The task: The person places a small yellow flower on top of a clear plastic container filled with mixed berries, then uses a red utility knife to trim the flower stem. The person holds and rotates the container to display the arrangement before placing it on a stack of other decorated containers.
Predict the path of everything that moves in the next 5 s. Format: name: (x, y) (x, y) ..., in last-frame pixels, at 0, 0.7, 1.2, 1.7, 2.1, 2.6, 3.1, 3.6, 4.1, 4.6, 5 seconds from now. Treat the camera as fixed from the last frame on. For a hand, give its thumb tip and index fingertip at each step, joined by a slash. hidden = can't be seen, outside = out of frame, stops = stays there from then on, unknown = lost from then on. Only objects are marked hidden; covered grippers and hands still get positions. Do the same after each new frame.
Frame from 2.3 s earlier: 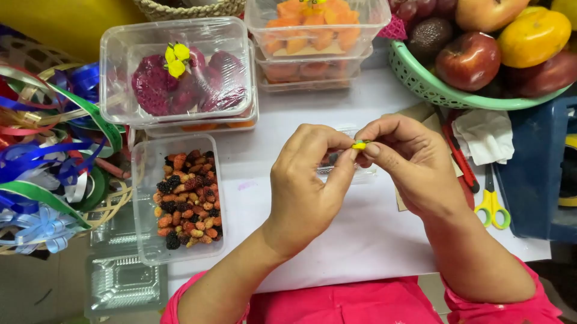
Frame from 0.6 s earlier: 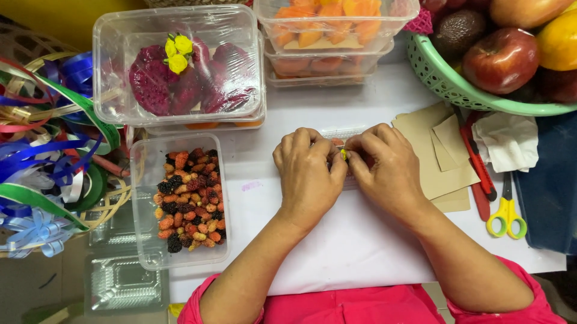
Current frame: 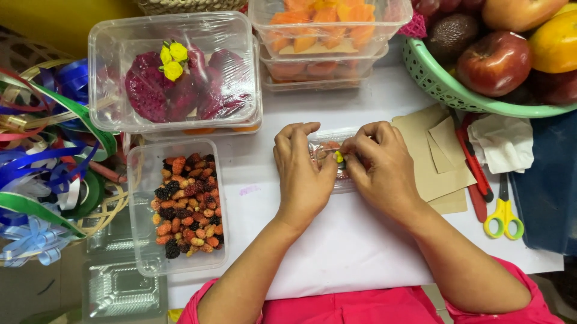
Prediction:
small yellow flower: (339, 157) (338, 157) (338, 157) (340, 157) (338, 157) (338, 157) (343, 156) (343, 156) (348, 155) (350, 153) (348, 158)
left hand: (331, 159)/(317, 128) (333, 158)/(317, 133) (331, 158)/(320, 137) (328, 157)/(319, 134) (325, 156)/(317, 134) (327, 159)/(315, 134) (321, 156)/(302, 127) (322, 155)/(307, 133) (328, 162)/(310, 132) (333, 165)/(324, 139) (328, 158)/(316, 132)
right hand: (349, 156)/(346, 152) (347, 157)/(345, 152) (347, 157)/(347, 153) (354, 148)/(351, 144) (346, 155)/(344, 150) (342, 160)/(344, 152) (363, 193)/(360, 127) (364, 182)/(362, 122) (354, 155)/(351, 149) (355, 150)/(356, 142) (363, 148)/(357, 140)

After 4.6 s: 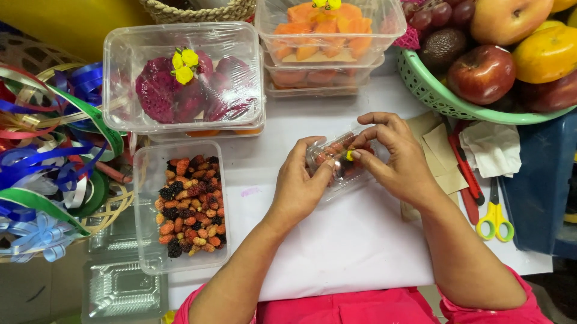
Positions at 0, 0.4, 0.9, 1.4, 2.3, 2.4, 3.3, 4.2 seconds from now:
left hand: (333, 167)/(325, 142) (328, 161)/(317, 135) (323, 161)/(314, 130) (330, 162)/(319, 135) (331, 165)/(320, 134) (332, 160)/(312, 132) (319, 144)/(314, 143) (317, 147)/(317, 136)
right hand: (355, 152)/(355, 145) (362, 150)/(356, 143) (359, 157)/(357, 142) (348, 177)/(355, 154) (348, 165)/(350, 151) (348, 162)/(351, 148) (357, 159)/(355, 150) (356, 164)/(353, 148)

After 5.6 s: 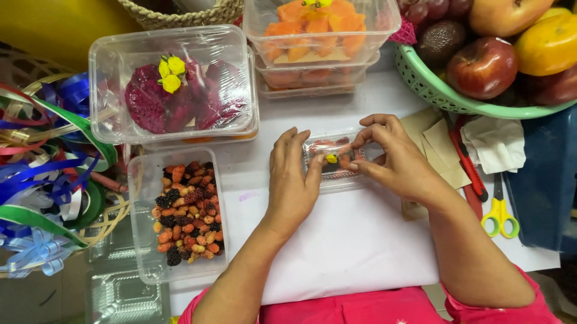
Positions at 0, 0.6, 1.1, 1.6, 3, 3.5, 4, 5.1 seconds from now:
left hand: (318, 158)/(307, 132) (322, 166)/(322, 156) (326, 166)/(324, 155) (324, 165)/(323, 155) (325, 164)/(322, 152) (325, 165)/(321, 153) (324, 166)/(320, 152) (325, 167)/(319, 147)
right hand: (351, 167)/(357, 147) (384, 158)/(385, 142) unknown

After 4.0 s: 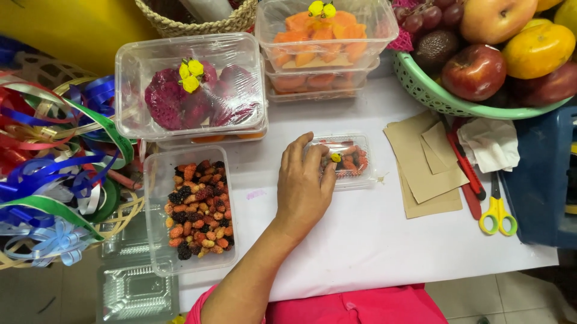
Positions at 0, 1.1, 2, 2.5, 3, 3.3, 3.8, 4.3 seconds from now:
left hand: (329, 165)/(325, 152) (329, 167)/(323, 147) (351, 175)/(353, 163) (346, 170)/(348, 168) (346, 170)/(345, 174) (344, 171)/(343, 176) (345, 170)/(347, 169) (343, 174)/(343, 177)
right hand: (549, 208)/(557, 198) (554, 227)/(574, 214) (372, 171)/(386, 139) (358, 173)/(369, 151) (358, 172)/(365, 155) (359, 169)/(365, 152) (359, 172)/(370, 149) (353, 170)/(356, 152)

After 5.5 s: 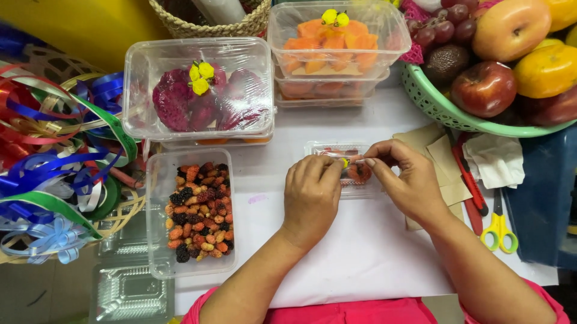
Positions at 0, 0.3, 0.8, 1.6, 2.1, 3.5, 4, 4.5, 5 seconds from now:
strip of clear tape: (356, 161) (351, 158) (345, 160) (343, 159) (351, 160) (350, 163) (348, 164) (348, 164) hidden
right hand: (368, 159)/(366, 155) (365, 154)/(363, 155) (358, 162)/(354, 151) (359, 173)/(362, 170) (367, 168)/(366, 166) (358, 166)/(369, 146) (358, 167)/(365, 146) (358, 169)/(363, 141) (369, 167)/(365, 139)

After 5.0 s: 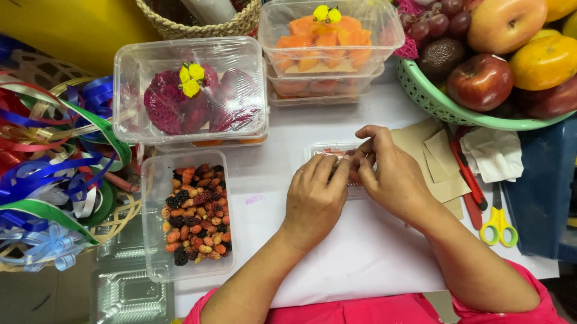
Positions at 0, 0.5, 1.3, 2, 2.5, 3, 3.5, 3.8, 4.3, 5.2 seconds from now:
left hand: (343, 172)/(347, 160) (345, 177)/(332, 143) (344, 172)/(343, 167) stops
right hand: (367, 164)/(362, 136) (361, 166)/(354, 131) (359, 167)/(346, 137) (360, 173)/(350, 141) (366, 176)/(358, 139) (357, 167)/(359, 136) (359, 159)/(366, 135) (355, 162)/(363, 136) (355, 162)/(356, 144) (356, 170)/(355, 161)

